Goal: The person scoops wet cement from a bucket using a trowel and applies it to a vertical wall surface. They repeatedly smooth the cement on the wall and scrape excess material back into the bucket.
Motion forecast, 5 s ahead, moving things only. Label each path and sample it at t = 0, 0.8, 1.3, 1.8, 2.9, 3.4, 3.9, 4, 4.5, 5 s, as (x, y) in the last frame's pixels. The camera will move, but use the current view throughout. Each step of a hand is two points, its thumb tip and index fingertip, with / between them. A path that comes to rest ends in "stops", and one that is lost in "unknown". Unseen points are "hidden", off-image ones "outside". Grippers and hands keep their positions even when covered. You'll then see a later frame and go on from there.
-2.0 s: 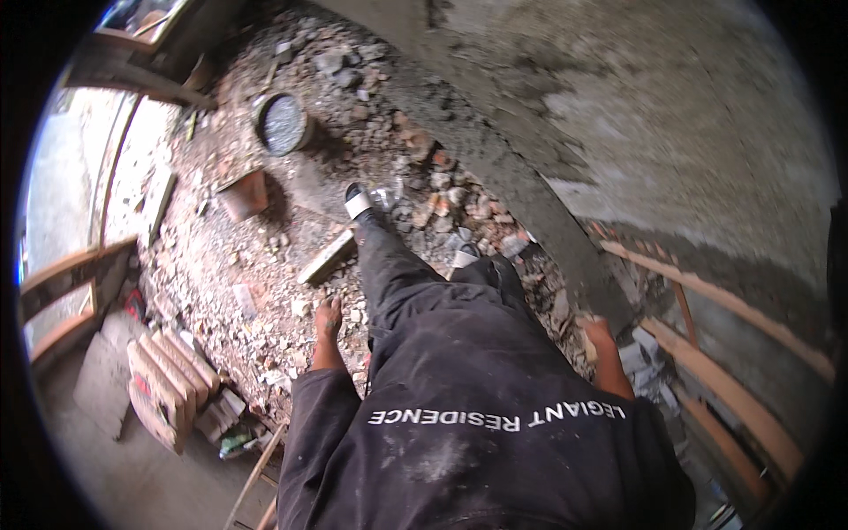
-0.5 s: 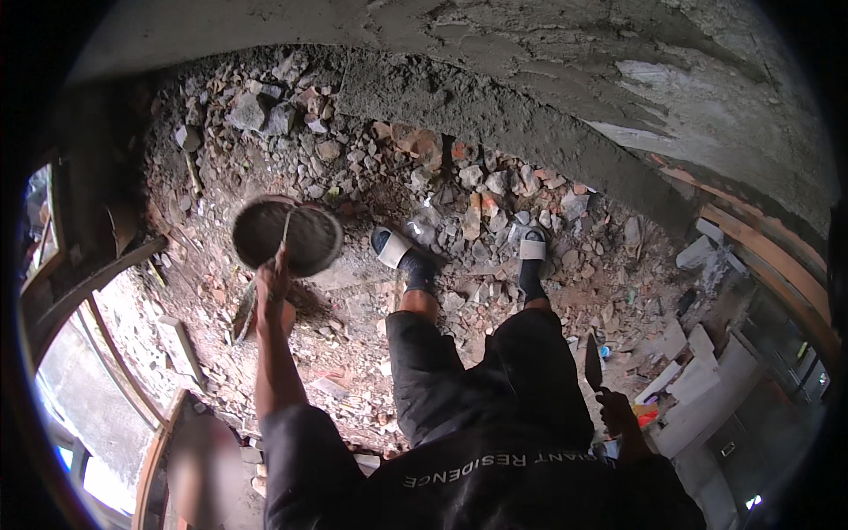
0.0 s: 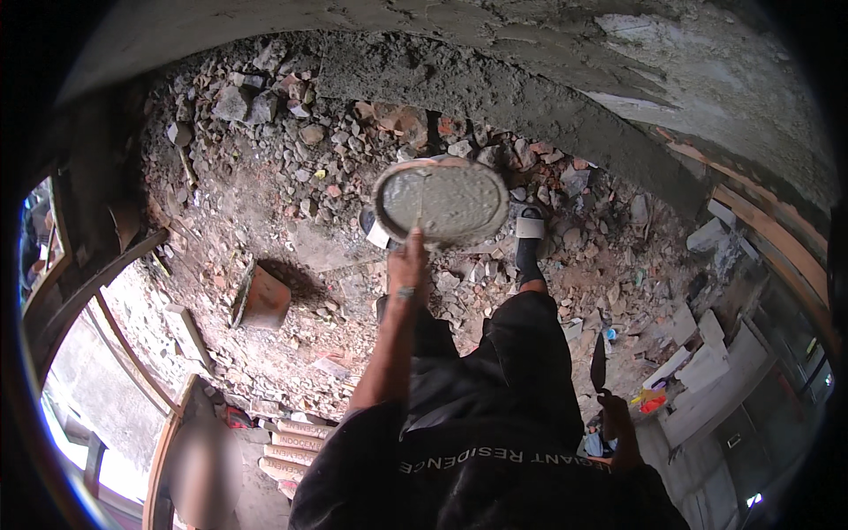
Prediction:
cement bucket with yellow handle: (440, 203) (486, 197) (476, 199) stops
pointed trowel with wooden handle: (599, 364) (637, 264) (573, 231) (500, 202) (569, 207) (612, 149) (490, 196) (495, 206) (548, 228) (693, 155)
left hand: (411, 228)/(418, 255) (448, 218)/(438, 224) (436, 215)/(428, 221) (492, 347)/(479, 345) (560, 336)/(547, 339) (485, 274)/(469, 278) (473, 248)/(450, 251) (473, 248)/(450, 252) (465, 252)/(444, 256) (462, 254)/(443, 262)
right hand: (597, 404)/(596, 402) (648, 307)/(655, 297) (601, 268)/(612, 258) (518, 218)/(525, 207) (617, 213)/(614, 209) (651, 182)/(655, 168) (516, 199)/(517, 192) (523, 208)/(523, 195) (588, 237)/(584, 221) (702, 194)/(704, 186)

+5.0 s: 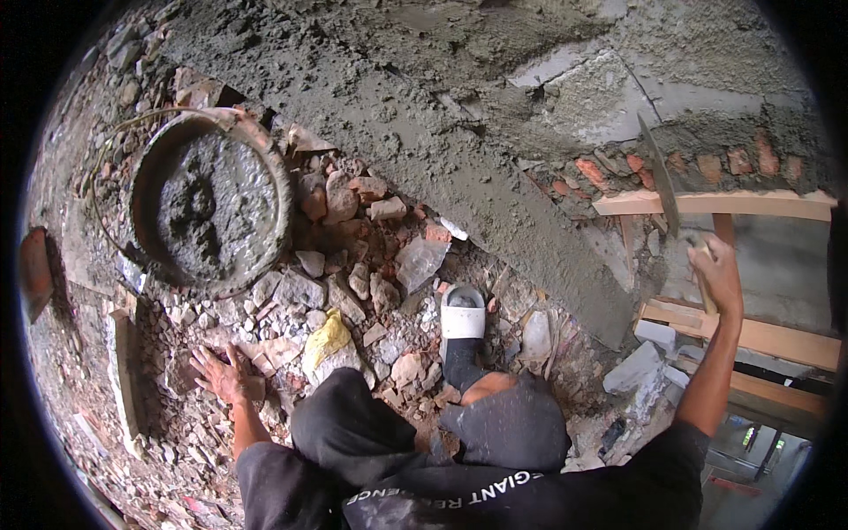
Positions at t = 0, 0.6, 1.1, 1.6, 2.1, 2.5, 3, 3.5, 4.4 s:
pointed trowel with wooden handle: (660, 179) (237, 229) (287, 315) (697, 155) (239, 216) (269, 249) (714, 125) (234, 157) (495, 289)
left hand: (229, 349)/(201, 348) (246, 340)/(210, 341) (238, 340)/(204, 340) (235, 346)/(201, 347) (246, 337)/(212, 339) (246, 337)/(208, 337) (241, 341)/(206, 341) (249, 336)/(213, 336) (235, 340)/(200, 340)
right hand: (684, 249)/(682, 239) (280, 230)/(282, 221) (402, 344)/(400, 310) (734, 230)/(732, 220) (272, 218)/(280, 209) (349, 277)/(354, 245) (726, 203)/(720, 197) (295, 160)/(294, 151) (585, 334)/(580, 316)

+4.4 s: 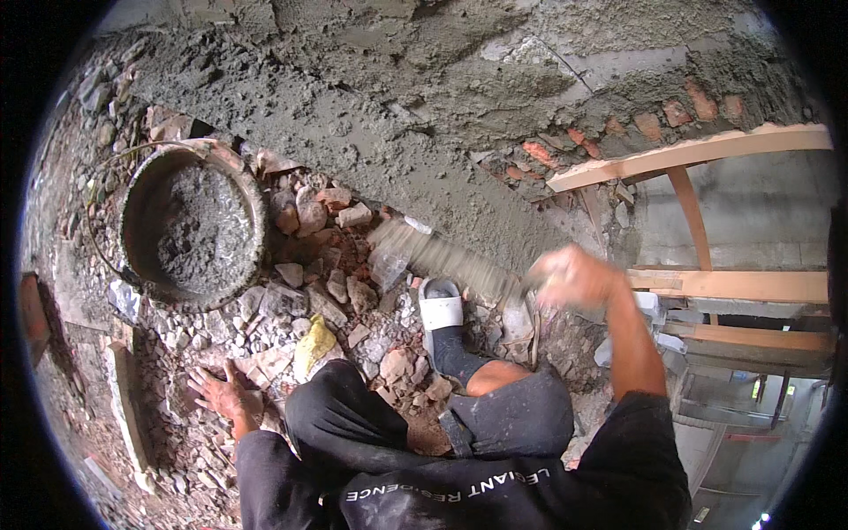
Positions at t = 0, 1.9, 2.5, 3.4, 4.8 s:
pointed trowel with wooden handle: (450, 262) (643, 121) (214, 252) (560, 85) (289, 269)
right hand: (544, 289)/(537, 274) (687, 190)/(692, 173) (252, 239)/(255, 230) (635, 138)/(630, 136) (440, 262)/(428, 223)

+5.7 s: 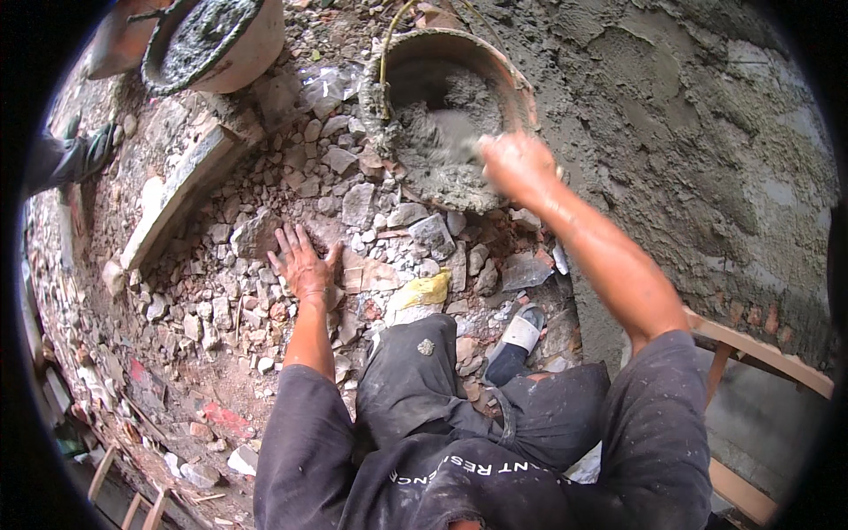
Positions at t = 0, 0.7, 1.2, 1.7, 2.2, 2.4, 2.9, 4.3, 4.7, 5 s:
pointed trowel with wooden handle: (454, 134) (518, 236) (799, 242) (501, 93) (483, 137) (481, 122) (466, 174) (751, 110) (693, 132) (476, 125)
left hand: (337, 246)/(297, 227) (322, 259)/(287, 241) outside (465, 501)/(413, 490) (468, 502)/(417, 482) (463, 495)/(411, 474) (455, 487)/(406, 466) (475, 438)/(423, 426) (468, 464)/(418, 458) (451, 483)/(405, 470)
right hand: (492, 162)/(495, 156) (603, 304)/(601, 274) (806, 309)/(799, 301) (566, 155)/(567, 144) (556, 177)/(551, 171) (495, 183)/(498, 180) (514, 201)/(532, 202) (787, 192)/(767, 182) (746, 211)/(744, 192) (495, 158)/(497, 159)

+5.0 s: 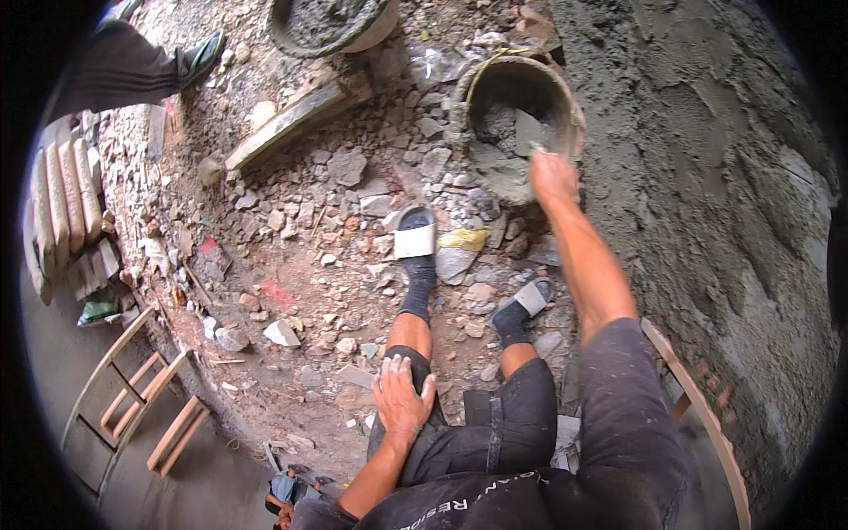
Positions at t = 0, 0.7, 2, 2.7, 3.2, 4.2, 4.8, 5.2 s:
cement bucket with yellow handle: (518, 127) (518, 127) (518, 127) (518, 127) (518, 127) (534, 154) (582, 465) (585, 518)
pointed trowel with wooden handle: (530, 134) (578, 191) (486, 130) (676, 317) (677, 257) (571, 344) (585, 380) (546, 461)
left hand: (430, 379)/(404, 359) (445, 361)/(413, 344) (424, 378)/(399, 361) (455, 354)/(423, 340) (449, 369)/(417, 352) (501, 178)/(479, 186) (531, 463)/(506, 460) (541, 516)/(521, 515)
right hand: (536, 164)/(539, 164) (634, 292)/(643, 251) (496, 181)/(506, 178) (688, 388)/(681, 365) (662, 339)/(668, 325) (554, 399)/(566, 394) (607, 408)/(615, 393) (577, 478)/(584, 465)

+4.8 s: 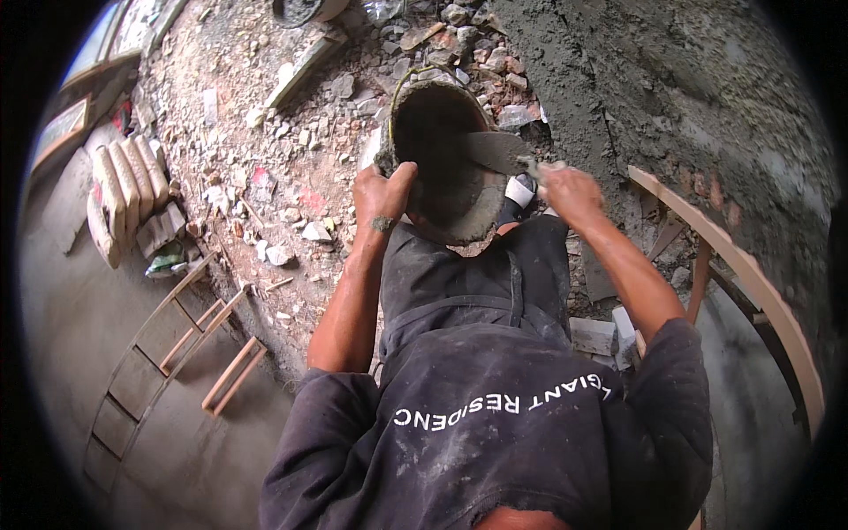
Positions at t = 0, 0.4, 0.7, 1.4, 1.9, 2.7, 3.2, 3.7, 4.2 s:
cement bucket with yellow handle: (444, 159) (462, 221) (462, 208) (447, 219) (536, 221) (444, 205) (465, 204) (496, 216) (459, 221)
pointed trowel with wooden handle: (498, 152) (481, 240) (504, 201) (735, 247) (557, 222) (492, 196) (659, 202) (541, 202) (475, 212)
left hand: (405, 167)/(398, 181) (424, 229)/(419, 248) (421, 221)/(411, 225) (404, 236)/(400, 244) (515, 227)/(502, 228) (401, 224)/(390, 226) (434, 219)/(417, 225) (463, 222)/(447, 218) (417, 217)/(404, 220)
right hand: (542, 189)/(547, 175) (530, 278)/(538, 265) (541, 267)/(554, 256) (714, 318)/(718, 309) (570, 241)/(575, 237) (558, 250)/(561, 232) (674, 276)/(688, 255) (575, 249)/(583, 236) (505, 255)/(514, 249)

